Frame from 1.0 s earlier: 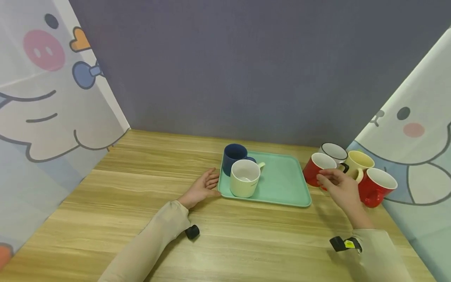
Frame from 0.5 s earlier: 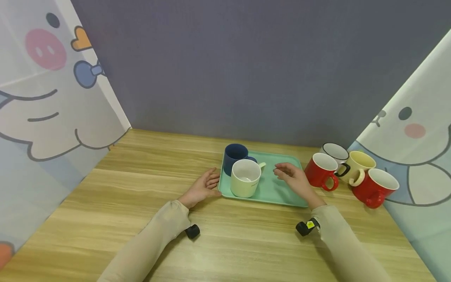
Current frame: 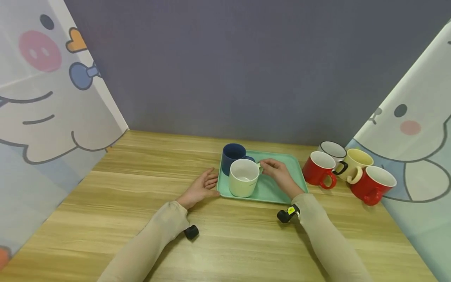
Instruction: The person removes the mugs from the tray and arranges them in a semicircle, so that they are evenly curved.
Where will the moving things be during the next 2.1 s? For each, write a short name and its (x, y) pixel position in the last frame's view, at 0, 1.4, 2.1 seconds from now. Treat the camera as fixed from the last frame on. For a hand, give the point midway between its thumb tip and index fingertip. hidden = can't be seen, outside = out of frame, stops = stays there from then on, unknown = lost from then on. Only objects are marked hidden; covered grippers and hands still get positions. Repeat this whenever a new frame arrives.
pale green mug: (244, 179) (248, 177) (269, 176)
right hand: (261, 166) (269, 177) (292, 179)

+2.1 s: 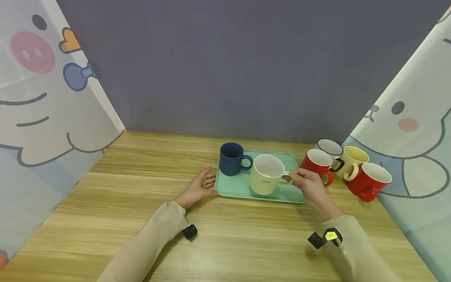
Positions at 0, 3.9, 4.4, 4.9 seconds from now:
pale green mug: (266, 175) hidden hidden (384, 204)

